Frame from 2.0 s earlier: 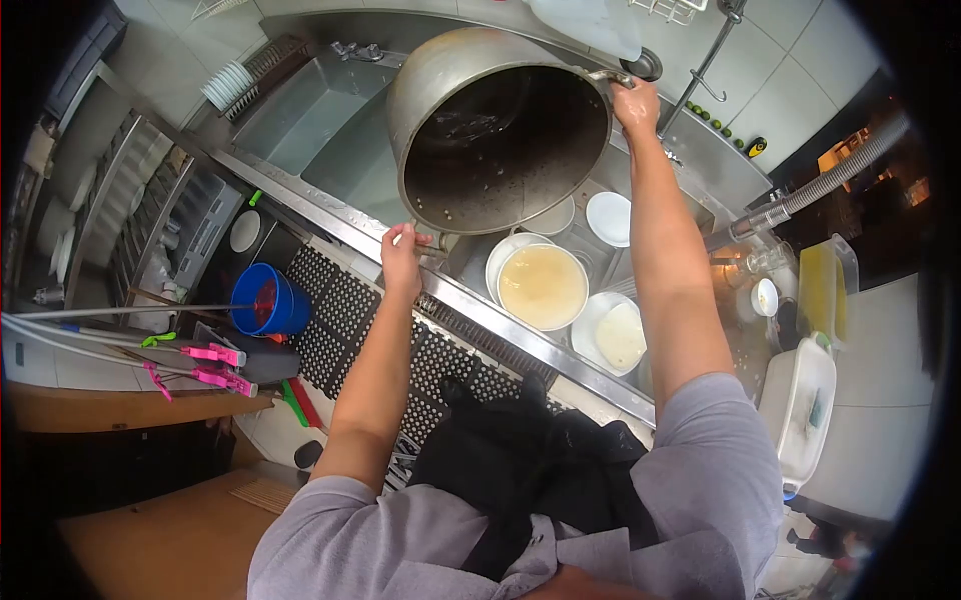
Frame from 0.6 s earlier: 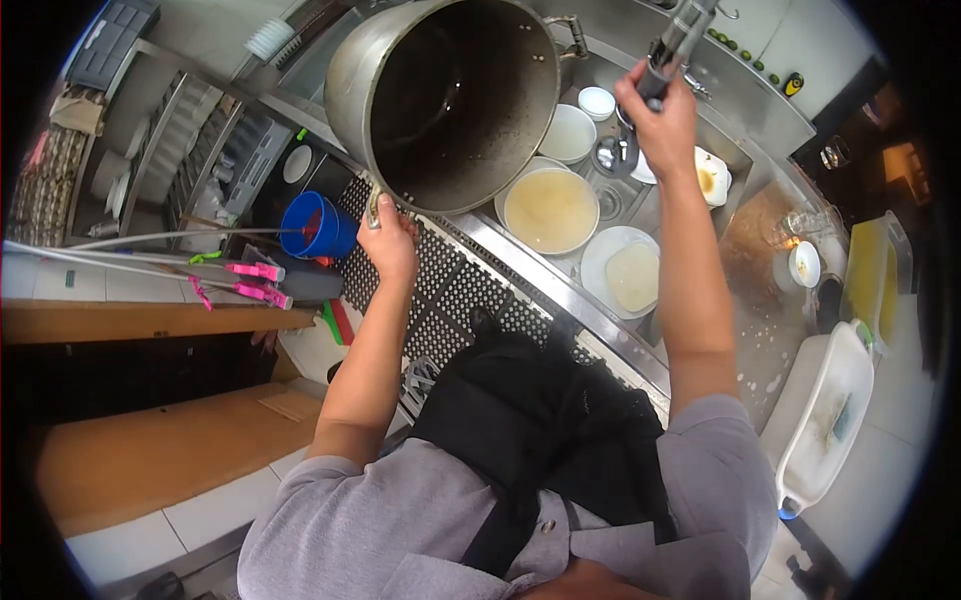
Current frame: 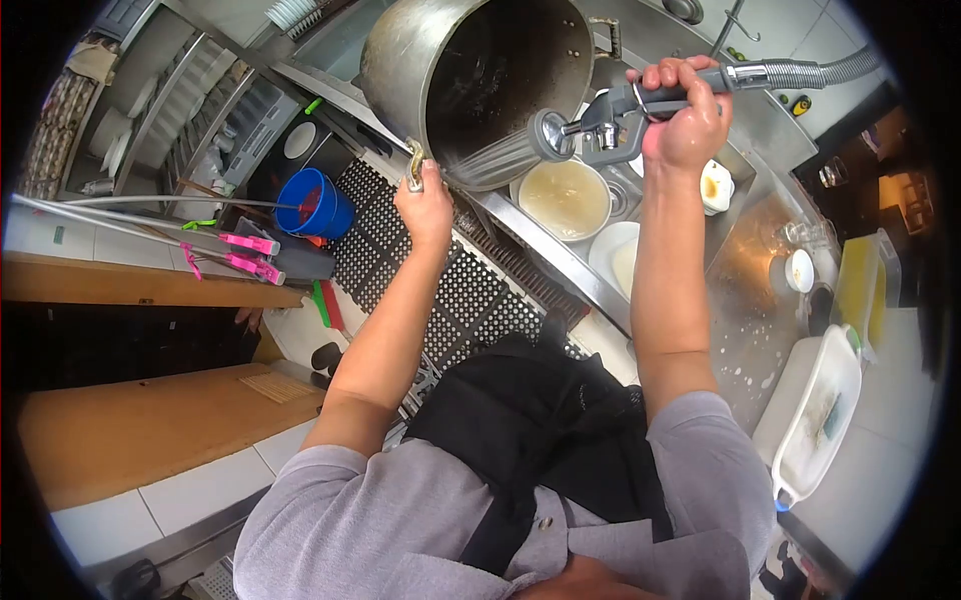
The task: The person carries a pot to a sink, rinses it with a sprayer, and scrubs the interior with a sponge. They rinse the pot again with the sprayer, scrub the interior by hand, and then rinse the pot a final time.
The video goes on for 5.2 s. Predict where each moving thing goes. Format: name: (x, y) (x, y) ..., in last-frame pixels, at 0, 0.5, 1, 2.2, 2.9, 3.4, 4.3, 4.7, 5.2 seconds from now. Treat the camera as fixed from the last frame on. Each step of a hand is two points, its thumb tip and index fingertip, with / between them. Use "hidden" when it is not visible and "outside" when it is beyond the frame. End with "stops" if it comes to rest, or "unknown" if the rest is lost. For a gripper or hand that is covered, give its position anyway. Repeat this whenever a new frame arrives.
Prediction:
large metal stockpot: (480, 87) (486, 90) (500, 83) (492, 84) (537, 86) (493, 87) (506, 84) stops
pre-rinse sprayer with spring hose: (619, 117) (644, 114) (669, 98) (687, 124) (689, 114) (698, 88) (698, 117) (678, 135) (670, 117)
left hand: (429, 158)/(437, 174) (439, 165)/(447, 180) (437, 157)/(446, 168) (428, 161)/(438, 172) (527, 3)/(470, 29) (494, 22)/(453, 45) (446, 6)/(414, 43) (452, 10)/(416, 44) (457, 2)/(425, 29)
right hand: (684, 61)/(689, 62) (747, 58)/(728, 78) (756, 61)/(749, 72) (759, 80)/(759, 90) (778, 90)/(772, 94) (778, 69)/(763, 76) (788, 91)/(780, 98) (776, 95)/(770, 103) (746, 77)/(746, 84)

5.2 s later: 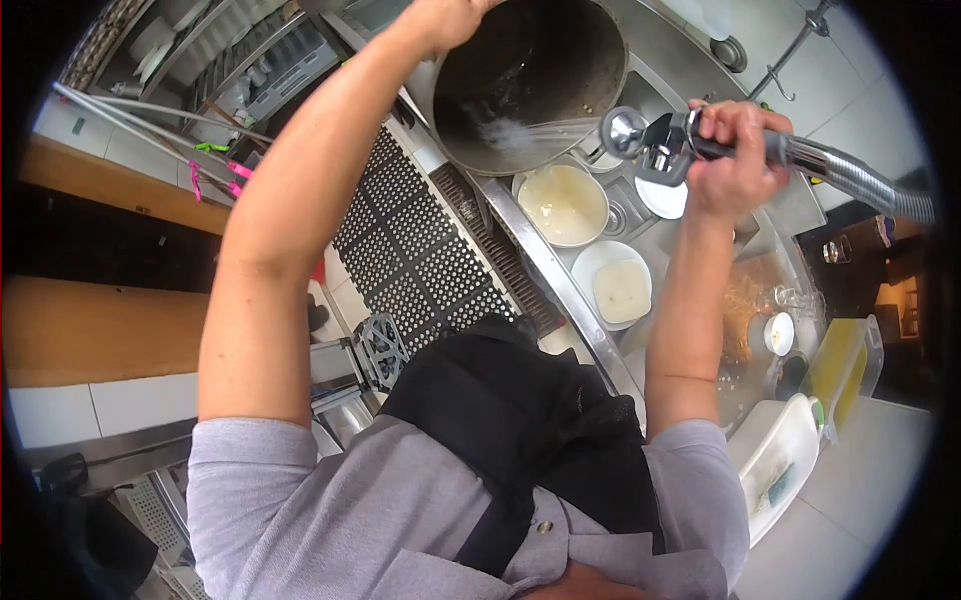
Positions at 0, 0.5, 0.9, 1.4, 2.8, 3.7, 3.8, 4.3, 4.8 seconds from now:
large metal stockpot: (526, 78) (547, 78) (554, 62) (535, 55) (539, 58) (538, 56) (538, 57) (518, 52) (526, 50)
pre-rinse sprayer with spring hose: (673, 138) (704, 141) (717, 123) (717, 52) (707, 74) (689, 88) (705, 75) (737, 43) (747, 55)
left hand: outside/(464, 10) outside/(582, 3) outside outside outside outside outside outside outside
right hand: (749, 107)/(747, 114) (758, 123)/(756, 128) (767, 114)/(766, 121) (796, 83)/(791, 80) (771, 71)/(766, 70) (731, 68)/(731, 74) (751, 72)/(754, 77) (799, 72)/(803, 76) (817, 80)/(815, 81)

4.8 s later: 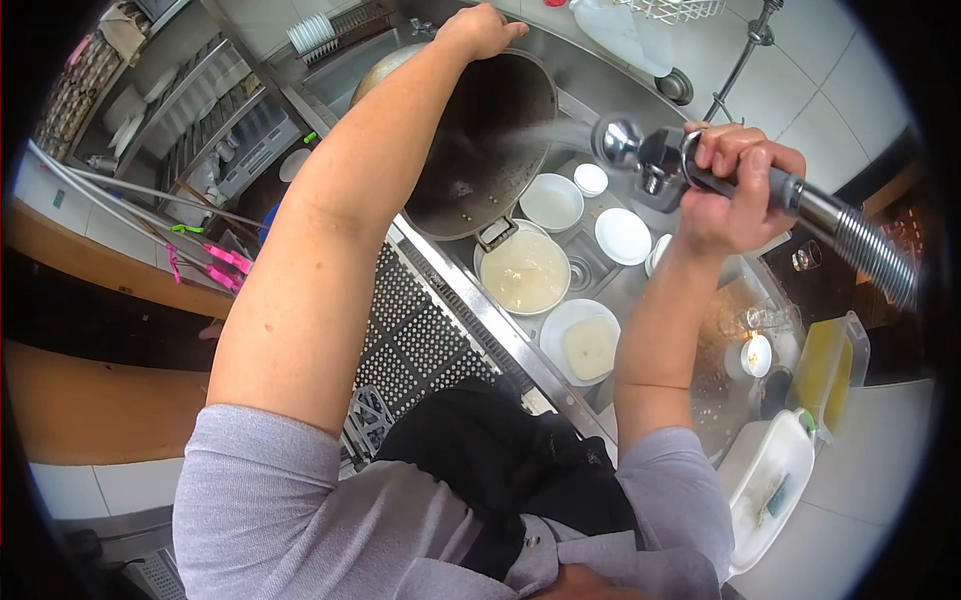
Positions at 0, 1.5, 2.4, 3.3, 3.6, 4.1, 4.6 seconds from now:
large metal stockpot: (466, 138) (447, 135) (472, 130) (453, 120) (412, 117) (401, 88) (420, 88)
pre-rinse sprayer with spring hose: (670, 156) (611, 196) (669, 249) (628, 219) stops
left hand: (528, 26)/(500, 36) (478, 19)/(455, 34) (439, 20)/(425, 41) (436, 36)/(433, 48) (431, 46)/(433, 44) (450, 30)/(445, 28) (455, 24)/(448, 30)
right hand: (756, 150)/(755, 147) (618, 160)/(625, 154) (682, 256)/(689, 209) (640, 306)/(635, 311) (465, 187)/(473, 171) (356, 131)/(362, 126) (389, 173)/(385, 169)

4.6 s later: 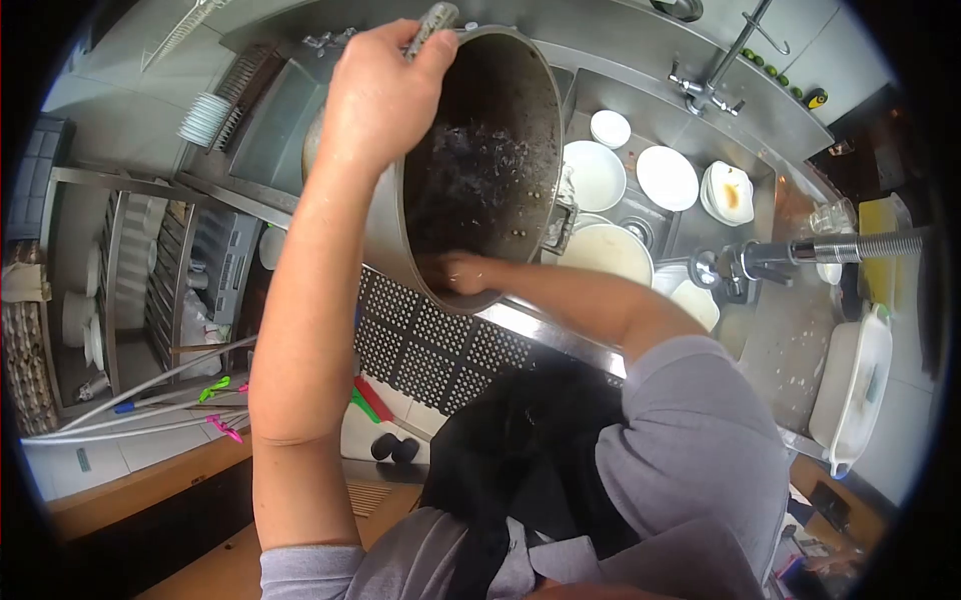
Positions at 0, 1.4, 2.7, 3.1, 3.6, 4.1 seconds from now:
large metal stockpot: (443, 172) (448, 155) (447, 161) (444, 165) (445, 168) (464, 158)
left hand: (449, 31)/(426, 43) (464, 45)/(439, 52) (459, 53)/(430, 53) (441, 45)/(419, 49) (450, 45)/(416, 49) (430, 45)/(406, 53)
right hand: (421, 263)/(407, 255) (340, 175)/(337, 167) (386, 94)/(380, 86) (376, 218)/(378, 204) (485, 216)/(478, 207) (374, 226)/(369, 221)

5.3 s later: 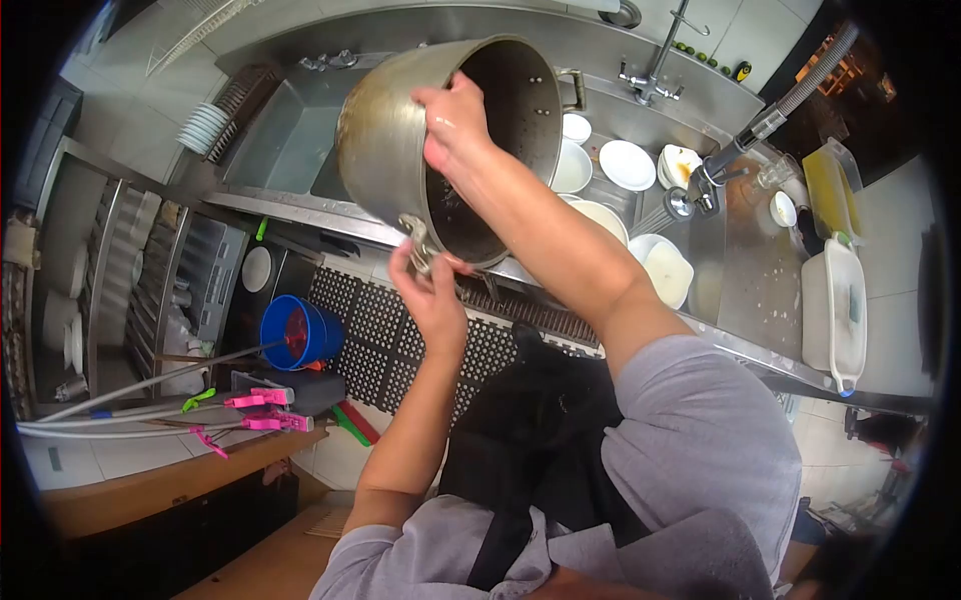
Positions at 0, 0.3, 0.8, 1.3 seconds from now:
large metal stockpot: (447, 147) (471, 133) (478, 115) (473, 116)
left hand: (441, 252)/(420, 237) (410, 209)/(408, 203) (404, 184)/(416, 211) (425, 176)/(432, 202)
right hand: (408, 94)/(410, 72) (436, 209)/(420, 203) (449, 172)/(447, 159) (458, 214)/(443, 207)

